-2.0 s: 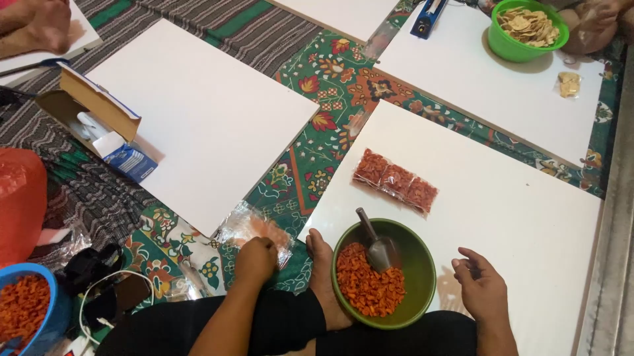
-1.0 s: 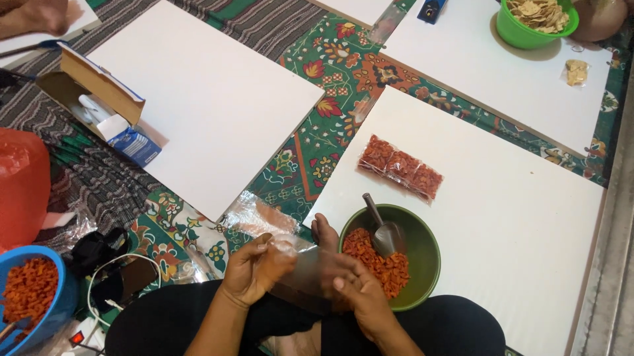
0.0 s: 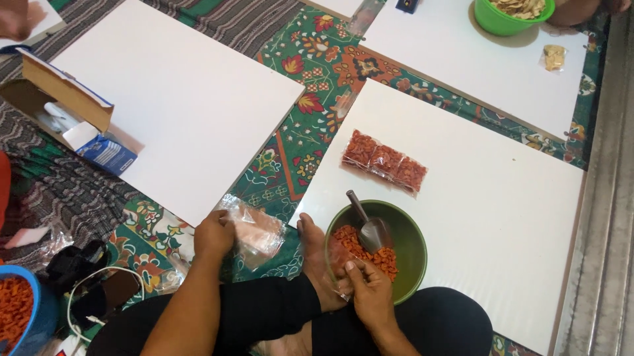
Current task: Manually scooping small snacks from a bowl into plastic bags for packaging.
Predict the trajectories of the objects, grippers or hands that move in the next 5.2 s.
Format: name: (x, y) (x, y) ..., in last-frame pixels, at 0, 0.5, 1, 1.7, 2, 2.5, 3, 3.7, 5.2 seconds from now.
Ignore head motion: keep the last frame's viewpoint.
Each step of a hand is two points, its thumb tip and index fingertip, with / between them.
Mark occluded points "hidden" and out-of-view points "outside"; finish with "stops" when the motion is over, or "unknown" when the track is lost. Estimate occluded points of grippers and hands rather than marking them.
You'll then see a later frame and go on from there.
small clear plastic bag: (342, 269) (340, 268) (340, 265) (342, 291) (344, 287) (343, 309) (339, 307) (333, 310) (332, 304)
left hand: (227, 226)/(225, 215) (270, 252)/(263, 220) (282, 236)/(255, 206) (339, 293)/(344, 274) (341, 285)/(335, 273) (337, 275)/(339, 279) (336, 280)/(338, 280) (339, 289)/(336, 294) (333, 295)/(333, 297)
right hand: (349, 267)/(342, 267) (348, 267)/(342, 266) (345, 272)/(340, 272) (363, 299)/(357, 291) (363, 279)/(358, 281) (355, 284)/(351, 290) (349, 283)/(344, 271) (353, 285)/(352, 271) (350, 203)/(362, 180)

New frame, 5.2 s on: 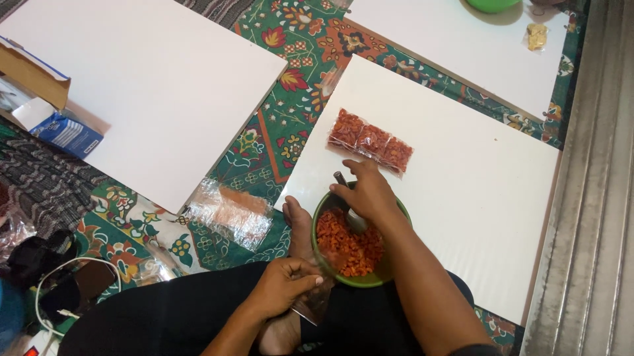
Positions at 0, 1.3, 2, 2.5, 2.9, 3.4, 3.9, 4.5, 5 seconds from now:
metal scoop: (354, 215) (380, 223) (371, 221) (369, 234) (381, 230) (374, 234) (362, 241) (383, 204) (382, 217)
small clear plastic bag: (317, 290) (323, 282) (319, 282) (318, 284) (318, 283) (323, 285) (325, 282) (328, 279) (327, 276)
left hand: (318, 281)/(318, 282) (319, 284)/(321, 280) (320, 281)/(322, 279) (318, 282)/(320, 281) (319, 282)/(320, 281) (322, 286)/(324, 284) (323, 286)/(331, 273) (323, 286)/(335, 267) (322, 283)/(331, 265)
right hand: (335, 188)/(347, 164) (402, 212)/(400, 212) (391, 205)/(389, 207) (388, 213)/(386, 219) (407, 208)/(403, 216) (399, 205)/(394, 206) (380, 220)/(379, 218) (407, 195)/(408, 189) (396, 214)/(399, 207)

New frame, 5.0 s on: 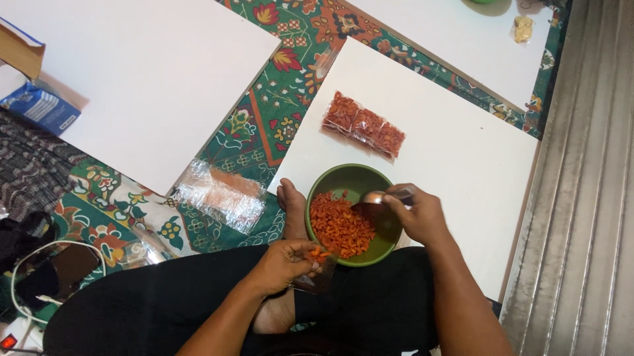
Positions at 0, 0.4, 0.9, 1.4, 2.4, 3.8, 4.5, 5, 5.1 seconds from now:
metal scoop: (374, 202) (388, 216) (390, 215) (383, 212) (366, 194) (386, 217) (381, 210) (384, 203) (384, 204)
right hand: (387, 199)/(389, 193) (414, 205)/(412, 205) (421, 199)/(415, 203) (417, 190)/(409, 190) (379, 194)/(378, 185) (421, 196)/(416, 199) (418, 191)/(417, 187) (401, 190)/(413, 186) (408, 193)/(444, 180)

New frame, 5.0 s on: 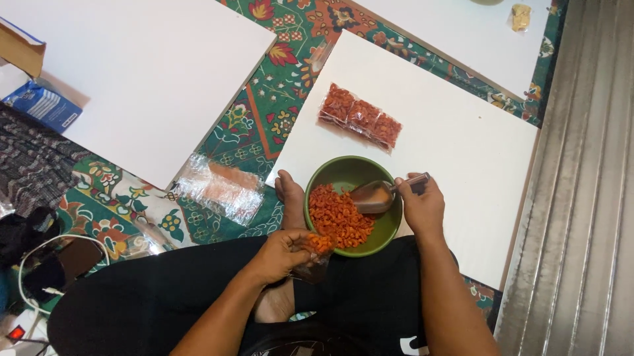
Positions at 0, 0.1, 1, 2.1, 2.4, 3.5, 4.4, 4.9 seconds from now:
metal scoop: (379, 196) (379, 197) (378, 193) (378, 193) (378, 193) (378, 193) (341, 187) (368, 200)
left hand: (312, 257)/(318, 242) (313, 256)/(318, 241) (317, 269)/(326, 247) (319, 274)/(327, 253) (316, 274)/(322, 264) (313, 271)/(323, 258) stops
right hand: (396, 182)/(408, 178) (403, 185)/(438, 170) (336, 259)/(331, 253) (343, 261)/(338, 253) (347, 258)/(345, 252) (420, 184)/(439, 171) (358, 185)/(355, 175) (388, 183)/(387, 181)

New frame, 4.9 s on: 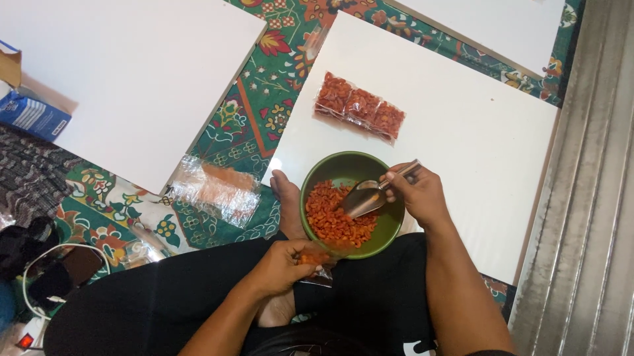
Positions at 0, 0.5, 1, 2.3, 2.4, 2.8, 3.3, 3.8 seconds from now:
metal scoop: (369, 196) (374, 203) (391, 201) (369, 198) (377, 200) (387, 204) (392, 200) (370, 211)
right hand: (391, 175)/(390, 173) (396, 173)/(395, 177) (431, 164)/(427, 166) (375, 189)/(378, 181) (389, 191)/(394, 185) (416, 181)/(416, 182) (431, 176)/(427, 174) (405, 179)/(405, 173)

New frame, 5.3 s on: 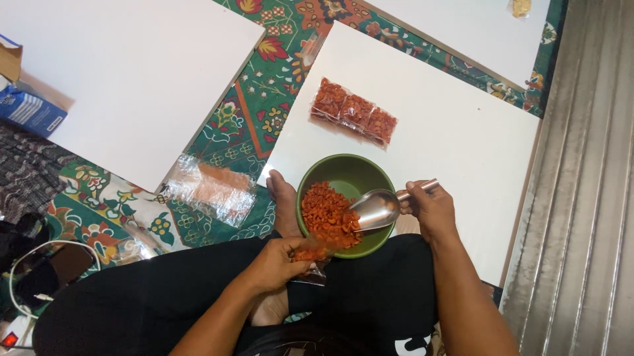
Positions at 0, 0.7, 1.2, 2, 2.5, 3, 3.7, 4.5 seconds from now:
metal scoop: (380, 208) (370, 215) (379, 181) (375, 193) (368, 195) (368, 204) (354, 170) (360, 192)
small clear plastic bag: (312, 255) (311, 256) (308, 253) (311, 222) (335, 186) (324, 177) (317, 179) (317, 186)
left hand: (310, 268)/(318, 251) (308, 268)/(318, 253) (310, 260)/(319, 246) (309, 238)/(314, 221) (337, 206)/(332, 181) (323, 196)/(331, 177) (326, 201)/(325, 190) (311, 203)/(312, 188)
right hand: (412, 185)/(411, 186) (408, 186)/(407, 182) (421, 170)/(421, 167) (396, 177)/(394, 184) (385, 183)/(382, 189) (382, 197)/(380, 200) (365, 176)/(360, 167) (382, 170)/(377, 174)

